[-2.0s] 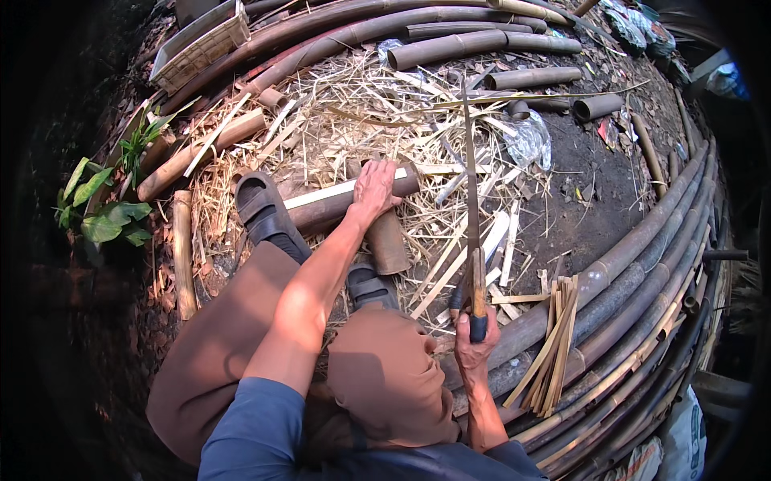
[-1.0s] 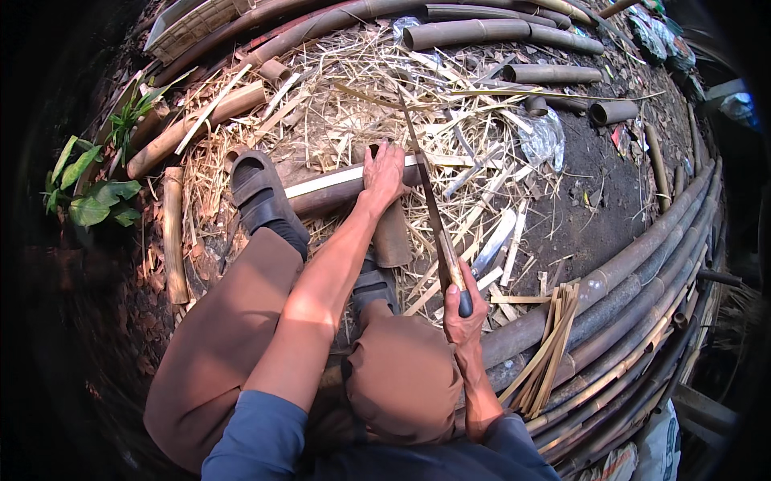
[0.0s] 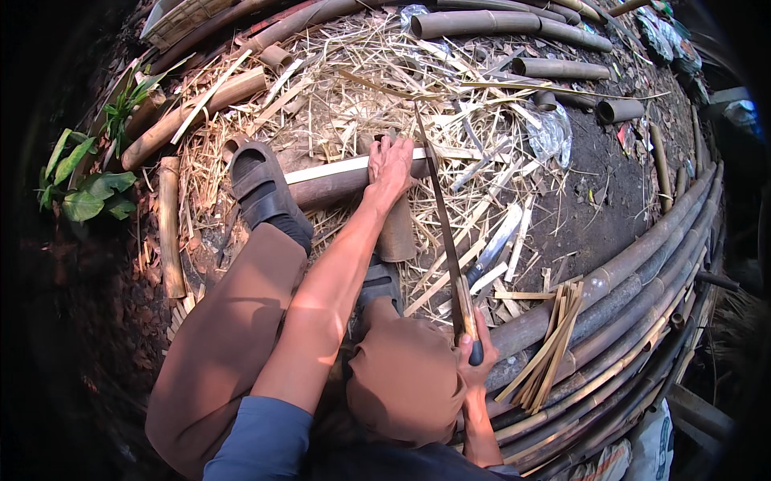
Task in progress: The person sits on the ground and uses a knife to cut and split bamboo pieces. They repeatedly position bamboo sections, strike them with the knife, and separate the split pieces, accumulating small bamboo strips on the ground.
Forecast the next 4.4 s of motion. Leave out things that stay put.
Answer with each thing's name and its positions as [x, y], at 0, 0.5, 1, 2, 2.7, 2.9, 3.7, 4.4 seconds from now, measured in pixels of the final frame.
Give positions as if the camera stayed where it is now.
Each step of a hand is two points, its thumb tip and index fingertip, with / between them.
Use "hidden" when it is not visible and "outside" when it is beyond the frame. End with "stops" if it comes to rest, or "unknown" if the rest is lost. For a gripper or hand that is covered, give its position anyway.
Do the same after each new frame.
hand saw: [448, 240] [448, 224] [445, 201] [439, 173] [448, 238] [442, 201] [441, 167] [450, 250]
right hand: [463, 329]/[476, 302] [464, 308]/[476, 283] [459, 277]/[471, 255] [465, 304]/[473, 282] [464, 307]/[475, 283] [458, 272]/[469, 250] [450, 234]/[462, 213] [463, 321]/[473, 296]

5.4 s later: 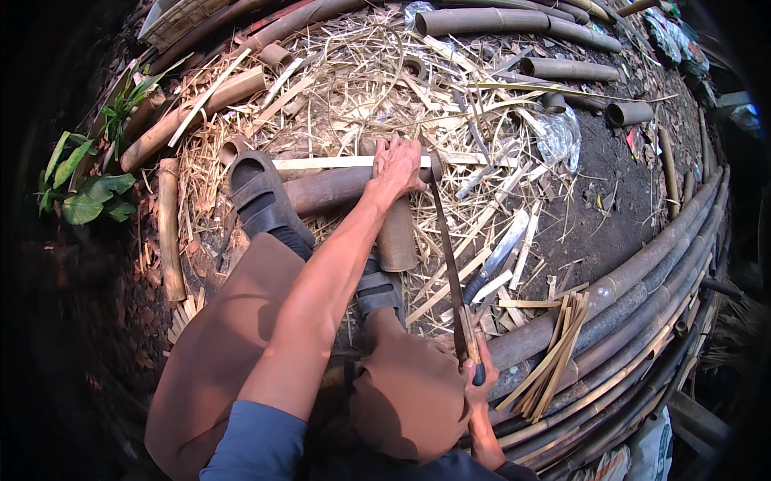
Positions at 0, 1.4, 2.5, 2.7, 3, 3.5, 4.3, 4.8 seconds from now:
hand saw: [451, 265] [443, 234] [443, 181] [450, 267] [438, 170] [435, 159] [445, 245] [439, 234]
right hand: [465, 332]/[478, 307] [459, 311]/[470, 287] [442, 243]/[453, 222] [455, 322]/[467, 299] [438, 242]/[449, 222] [440, 226]/[452, 206] [448, 302]/[458, 281] [445, 295]/[456, 275]

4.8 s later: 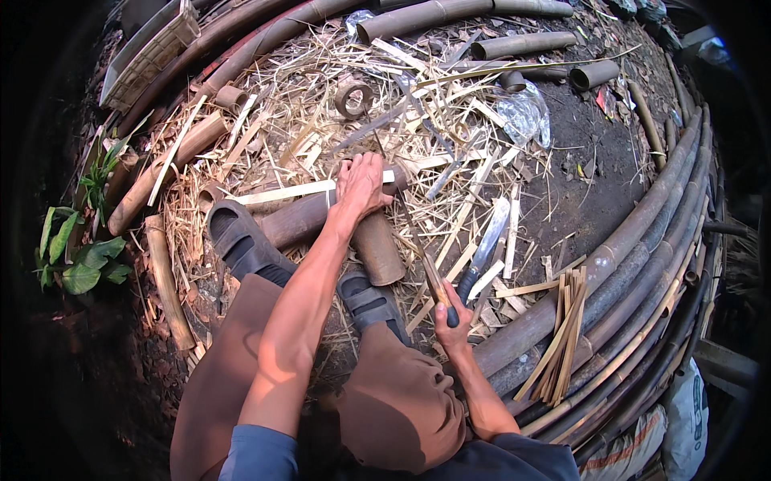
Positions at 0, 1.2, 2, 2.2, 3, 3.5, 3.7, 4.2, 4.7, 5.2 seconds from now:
hand saw: [417, 240] [438, 184] [465, 191] stops
dark brown bamboo tube: [316, 212] [310, 211] [309, 212] [297, 209] [302, 214] [320, 189] [224, 264] [171, 302] [170, 313] [177, 327]
pale flat bamboo strip: [310, 189] [309, 186] [129, 232] [176, 296] [272, 378] [289, 435] [289, 435] hidden hidden hidden
machete with dark handle: [485, 247] [485, 247] [485, 247] [485, 247] [485, 247] [485, 247] [485, 247] [485, 247] [485, 247] [574, 396]
left hand: [386, 198]/[377, 166] [385, 200]/[376, 162] [160, 248]/[152, 183] [247, 367]/[233, 324] [290, 357]/[280, 346] [286, 408]/[261, 405] [268, 349]/[209, 337] [162, 309]/[155, 298] [146, 324]/[145, 312] [147, 342]/[136, 330]
right hand: [436, 298]/[443, 276] [466, 259]/[470, 236] [387, 180]/[389, 161] [363, 161]/[367, 153] [357, 206]/[360, 181] [390, 142]/[404, 139] [256, 235]/[264, 226] [446, 261]/[449, 255] [463, 296]/[488, 263] [514, 447]/[569, 390]

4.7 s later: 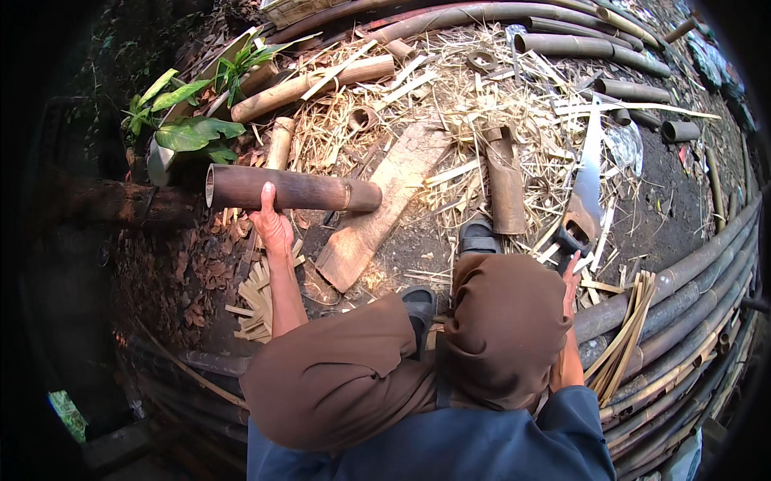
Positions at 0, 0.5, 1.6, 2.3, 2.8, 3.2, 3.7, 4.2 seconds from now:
dark brown bamboo tube: [294, 191] [300, 202] [303, 230] [310, 241] [312, 237] [317, 245] [311, 234] [317, 247]
machete with dark handle: [564, 261] [680, 280] [387, 220] [378, 223] [377, 214] [370, 220] [344, 228] [358, 225]
left hand: [264, 187]/[262, 182] [262, 198]/[244, 192] [266, 242]/[233, 235] [273, 276]/[242, 254] [288, 268]/[265, 247] [289, 272]/[261, 244] [285, 258]/[261, 244] [304, 285]/[269, 243]
right hand: [554, 279]/[582, 255] [632, 345]/[663, 311] [393, 243]/[407, 248] [396, 252]/[409, 254] [394, 251]/[405, 252] [392, 253]/[403, 253] [379, 259]/[391, 258] [396, 253]/[408, 257]

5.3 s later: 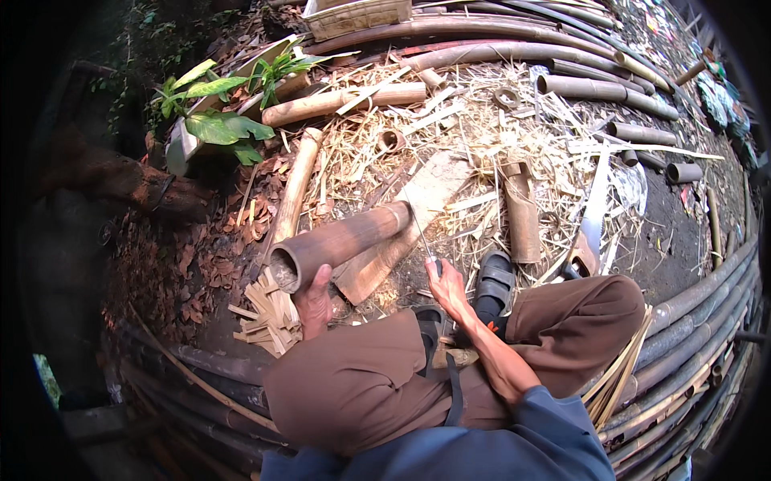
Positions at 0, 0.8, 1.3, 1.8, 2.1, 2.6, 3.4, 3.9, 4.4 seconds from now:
dark brown bamboo tube: [340, 240] [350, 231] [347, 241] [355, 240] [337, 232] [342, 246] [357, 211] [384, 172] [388, 179]
machete with dark handle: [419, 228] [401, 227] [420, 230] [443, 226] [376, 235] [402, 228] [444, 217] [454, 180] [399, 148]
left hand: [329, 268]/[300, 240] [337, 247]/[303, 226] [337, 270]/[306, 228] [324, 277]/[294, 233] [307, 253]/[283, 235] [332, 285]/[290, 236] [372, 237]/[342, 192] [408, 187]/[373, 150] [419, 196]/[384, 160]
right hand: [418, 265]/[426, 270] [416, 264]/[423, 268] [425, 259]/[432, 267] [442, 256]/[449, 264] [403, 271]/[411, 271] [415, 263]/[422, 265] [456, 250]/[459, 263] [468, 240]/[466, 244] [436, 230]/[436, 207]

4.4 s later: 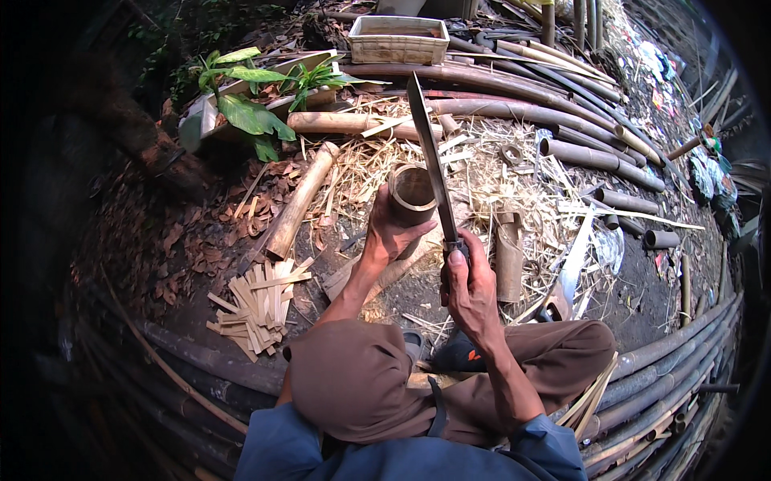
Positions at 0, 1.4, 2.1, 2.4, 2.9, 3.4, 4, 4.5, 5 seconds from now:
dark brown bamboo tube: [411, 207] [424, 206] [417, 221] [436, 199] [420, 183] [421, 156] [396, 168] [398, 239] [392, 239]
machete with dark handle: [436, 180] [439, 189] [443, 221] [459, 191] [447, 199] [455, 202] [416, 197] [373, 245] [373, 256]
left hand: [435, 226]/[410, 190] [435, 238]/[411, 201] [491, 125]/[498, 90] [475, 81]/[493, 49] [411, 92]/[441, 60] [399, 79]/[423, 47] [289, 244]/[258, 231] [295, 259]/[271, 238] [287, 239]/[297, 241]
right hand: [455, 253]/[454, 235] [453, 256]/[455, 254] [464, 273]/[470, 277] [491, 257]/[493, 260] [475, 242]/[480, 253] [466, 228]/[469, 235] [423, 228]/[436, 203] [384, 296]/[389, 267] [407, 262]/[408, 254]

